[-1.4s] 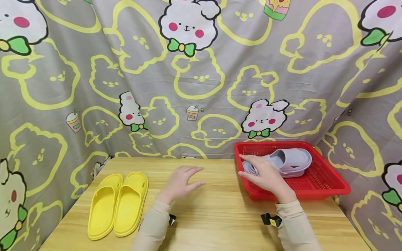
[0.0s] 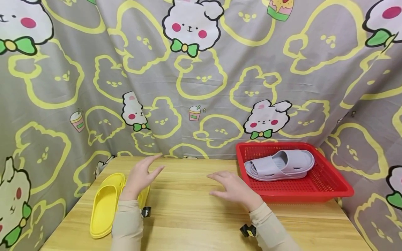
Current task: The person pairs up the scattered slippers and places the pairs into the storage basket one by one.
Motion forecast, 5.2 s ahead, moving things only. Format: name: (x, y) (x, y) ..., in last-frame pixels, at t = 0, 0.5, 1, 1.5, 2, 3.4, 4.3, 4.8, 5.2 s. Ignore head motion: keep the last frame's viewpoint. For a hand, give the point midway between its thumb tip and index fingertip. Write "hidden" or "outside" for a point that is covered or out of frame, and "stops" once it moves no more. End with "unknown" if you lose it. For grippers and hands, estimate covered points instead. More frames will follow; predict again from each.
left hand: (162, 162) (146, 160) (133, 165) (122, 169) (116, 171) (112, 181) (114, 184) (115, 182) (111, 179)
right hand: (208, 186) (195, 194) (187, 198) (178, 199) (167, 198) (155, 191) (149, 189) (145, 189) (140, 190)

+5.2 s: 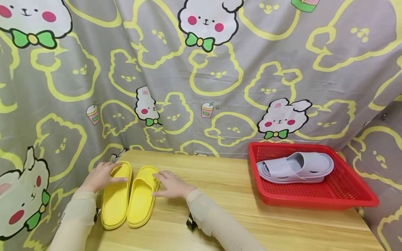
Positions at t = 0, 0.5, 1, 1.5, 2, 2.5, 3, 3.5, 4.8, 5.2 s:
yellow slipper: (117, 195) (115, 192) (114, 192) (115, 192) (115, 191) (117, 190) (119, 188) (124, 184) (135, 180) (138, 178)
yellow slipper: (143, 197) (142, 197) (143, 197) (143, 196) (144, 196) (146, 195) (150, 191) (155, 188) (167, 182) (173, 180)
left hand: (124, 172) (118, 172) (118, 171) (119, 171) (117, 170) (119, 169) (120, 168) (124, 165) (132, 160) (135, 159)
right hand: (151, 185) (147, 183) (146, 180) (144, 178) (144, 176) (148, 174) (154, 171) (159, 168) (169, 165) (175, 164)

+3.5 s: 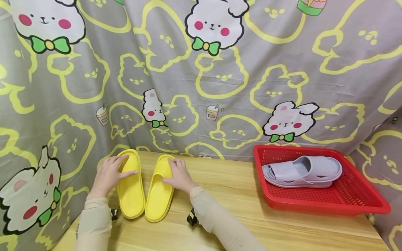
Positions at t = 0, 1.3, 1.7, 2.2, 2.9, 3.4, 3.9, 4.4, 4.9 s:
yellow slipper: (131, 184) (141, 180) (144, 178) (147, 176) (149, 175) (149, 173) (148, 171) (148, 169) (147, 167)
yellow slipper: (161, 188) (173, 183) (178, 181) (184, 179) (190, 175) (194, 172) (196, 170) (199, 168) (202, 165)
left hand: (131, 165) (139, 161) (141, 160) (143, 160) (142, 159) (140, 158) (137, 158) stops
right hand: (165, 169) (175, 166) (180, 165) (186, 164) (194, 162) (200, 161) (204, 160) (207, 159) (211, 157)

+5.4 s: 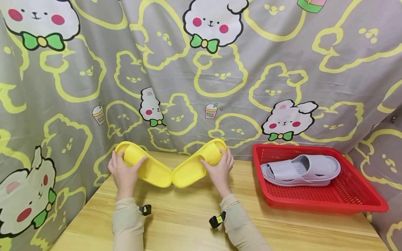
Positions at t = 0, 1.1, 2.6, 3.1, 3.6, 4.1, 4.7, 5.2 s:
yellow slipper: (144, 165) (155, 165) (162, 166) (165, 167) (166, 167) stops
left hand: (134, 156) (145, 157) (153, 160) (154, 161) (155, 161) (156, 159) stops

